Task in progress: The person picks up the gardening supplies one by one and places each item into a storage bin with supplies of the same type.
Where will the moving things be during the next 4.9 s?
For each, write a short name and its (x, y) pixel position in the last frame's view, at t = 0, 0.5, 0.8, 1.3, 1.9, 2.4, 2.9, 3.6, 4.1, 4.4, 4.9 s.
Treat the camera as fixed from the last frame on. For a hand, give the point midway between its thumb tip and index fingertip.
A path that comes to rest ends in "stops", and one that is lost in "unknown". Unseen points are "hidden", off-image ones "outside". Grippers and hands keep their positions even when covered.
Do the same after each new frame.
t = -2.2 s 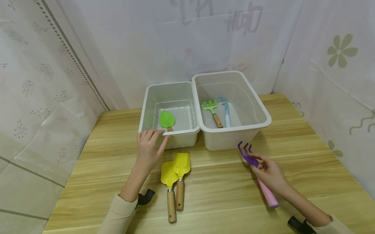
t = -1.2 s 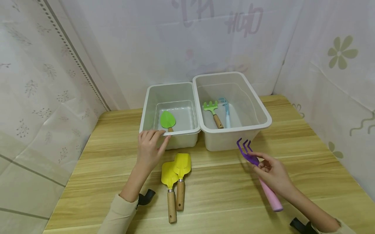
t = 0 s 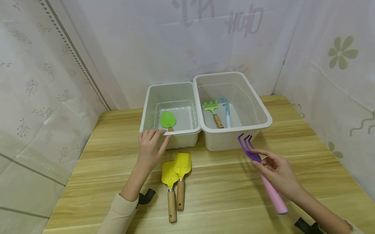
purple hand rake with pink handle: (262, 172) (264, 171) (265, 169) (266, 171) (267, 167) (266, 159) (263, 151) (263, 142) (261, 135) (261, 131) (260, 124)
right hand: (249, 159) (249, 157) (250, 155) (251, 155) (252, 151) (252, 144) (249, 138) (249, 129) (248, 123) (248, 119) (247, 113)

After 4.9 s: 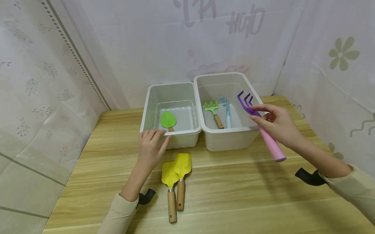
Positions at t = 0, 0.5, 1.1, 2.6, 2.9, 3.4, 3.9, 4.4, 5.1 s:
purple hand rake with pink handle: (260, 125) (259, 119) (258, 114) (253, 102) (252, 99) (249, 97) (246, 94) (243, 92) (222, 124)
right hand: (248, 113) (247, 108) (247, 103) (240, 93) (240, 91) (237, 88) (234, 86) (231, 84) (232, 82)

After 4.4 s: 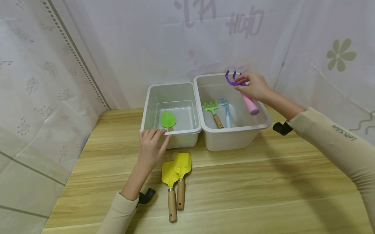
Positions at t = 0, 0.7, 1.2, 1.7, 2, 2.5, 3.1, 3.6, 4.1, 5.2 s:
purple hand rake with pink handle: (243, 92) (222, 123) stops
right hand: (231, 83) (232, 81) (233, 84) (235, 89) (237, 93) (240, 100) (241, 107) (242, 113) (240, 120) (242, 126)

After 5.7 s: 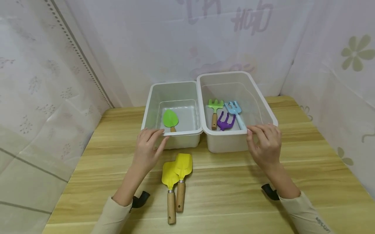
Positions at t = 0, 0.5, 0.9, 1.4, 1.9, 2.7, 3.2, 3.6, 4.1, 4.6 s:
left hand: (161, 136) (162, 140) (166, 145) (173, 152) (176, 158) (179, 161) (181, 163) stops

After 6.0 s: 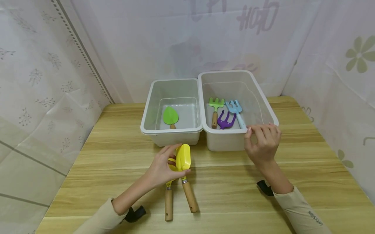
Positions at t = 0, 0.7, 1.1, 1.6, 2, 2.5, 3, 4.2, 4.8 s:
yellow shovel with wooden handle: (184, 176) (183, 176) (181, 175) (180, 169) (179, 164) (177, 158) (176, 152) (173, 135) (172, 129)
left hand: (181, 159) (180, 157) (178, 154) (177, 148) (176, 143) (174, 136) (173, 131) (169, 116) (168, 109)

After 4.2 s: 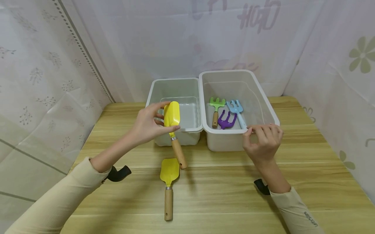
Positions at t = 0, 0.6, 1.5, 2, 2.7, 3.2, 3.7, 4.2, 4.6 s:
yellow shovel with wooden handle: (173, 135) (173, 128) (170, 116) (171, 112) (174, 107) (176, 104) (179, 103) (181, 103) (186, 113)
left hand: (169, 116) (168, 109) (166, 99) (167, 94) (168, 89) (170, 88) (172, 87) (174, 86) (172, 82)

